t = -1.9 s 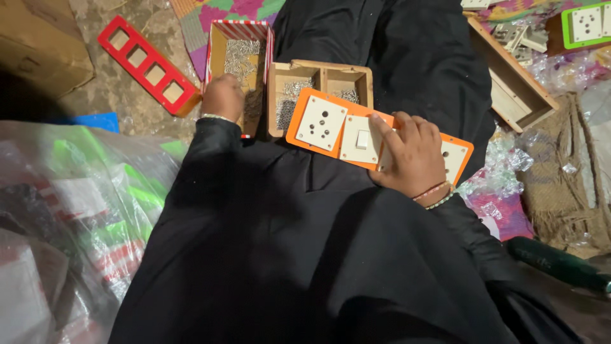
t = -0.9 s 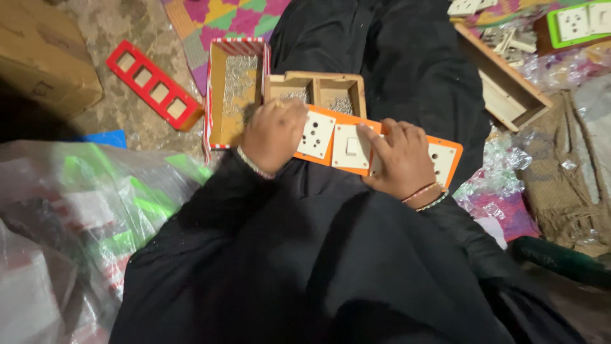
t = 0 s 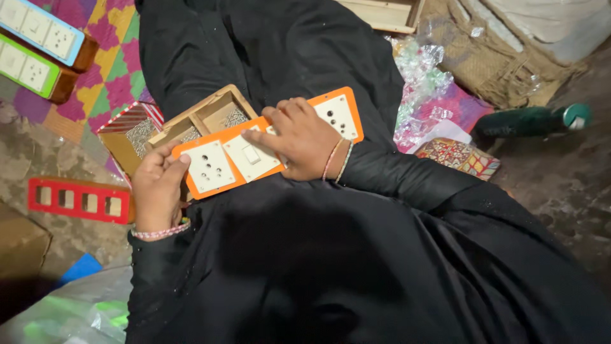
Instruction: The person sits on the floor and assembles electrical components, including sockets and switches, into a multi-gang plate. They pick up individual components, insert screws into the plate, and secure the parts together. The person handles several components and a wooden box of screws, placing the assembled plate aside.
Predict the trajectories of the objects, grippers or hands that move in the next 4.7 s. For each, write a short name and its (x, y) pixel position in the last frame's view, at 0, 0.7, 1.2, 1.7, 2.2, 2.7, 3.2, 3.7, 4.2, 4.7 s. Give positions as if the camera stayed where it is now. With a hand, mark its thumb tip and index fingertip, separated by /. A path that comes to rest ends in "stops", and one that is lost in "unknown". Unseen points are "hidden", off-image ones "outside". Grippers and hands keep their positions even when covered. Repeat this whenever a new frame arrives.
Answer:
orange switch plate with white sockets and switches: (269, 143) (273, 119) (253, 133) (250, 131) (271, 59) (238, 51) (224, 39) (225, 35) (215, 29) (217, 21)
two-compartment wooden screw box: (202, 126) (202, 126) (197, 122) (200, 176) (199, 151) (202, 152) (207, 149) (208, 156) (198, 155) (197, 148)
left hand: (184, 157)/(179, 143) (149, 133)/(126, 118) (157, 167)/(145, 155) (173, 167)/(161, 155) (175, 166)/(161, 153) (187, 167)/(173, 154) (200, 163)/(189, 151) (202, 170)/(190, 158) (194, 171)/(184, 160) (196, 168)/(188, 160)
right hand: (281, 158)/(245, 132) (273, 153)/(244, 112) (259, 164)/(228, 120) (265, 152)/(227, 117) (273, 93)/(248, 45) (240, 76)/(206, 31) (233, 59)/(191, 16) (236, 49)/(194, 13) (226, 38)/(204, 15) (457, 107)/(472, 96)

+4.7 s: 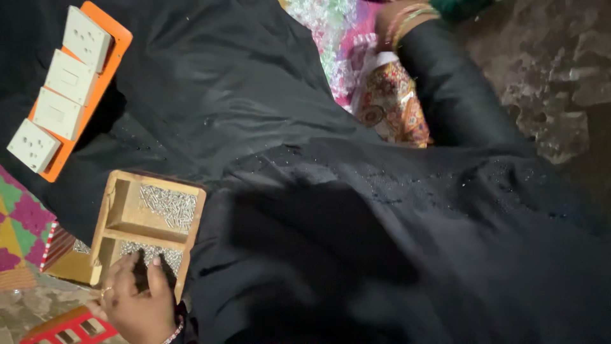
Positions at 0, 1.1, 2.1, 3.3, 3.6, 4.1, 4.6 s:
two-compartment wooden screw box: (147, 239) (106, 264) (124, 257) stops
patterned handbag with brown handles: (391, 107) (273, 163) (185, 262) (186, 242) (178, 241) (176, 240) (168, 260)
left hand: (158, 264)/(144, 262) (151, 266)/(110, 259) (175, 248)/(152, 237) (284, 216)/(275, 215) (279, 219)/(268, 216) (269, 217)/(269, 209) (227, 206)/(225, 197)
right hand: (372, 36)/(382, 15) (260, 147)/(316, 126) (211, 223)/(178, 210) (192, 176)/(156, 153) (197, 176)/(157, 148) (197, 154)/(149, 113) (182, 205)/(117, 165)

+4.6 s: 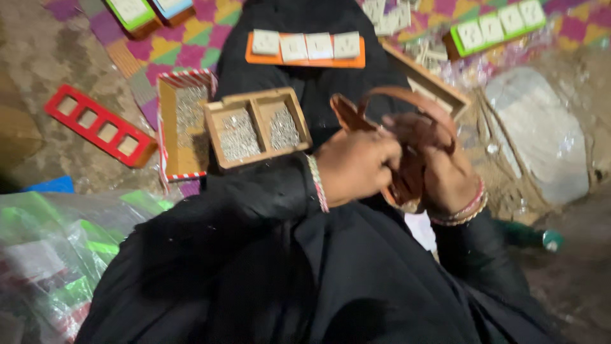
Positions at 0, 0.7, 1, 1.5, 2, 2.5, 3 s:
patterned handbag with brown handles: (387, 151) (383, 171) (385, 180) (388, 185) (383, 188) (381, 193) (397, 185)
left hand: (387, 170)/(390, 166) (381, 191)/(375, 182) (359, 163)/(355, 158) (365, 225)/(374, 202) (365, 207)/(361, 204) (388, 195)/(390, 190) (367, 176)/(384, 168)
right hand: (424, 141)/(411, 100) (420, 167)/(403, 115) (429, 190)/(399, 148) (475, 177)/(447, 162) (471, 186)/(447, 161) (449, 190)/(420, 162) (484, 171)/(450, 152)

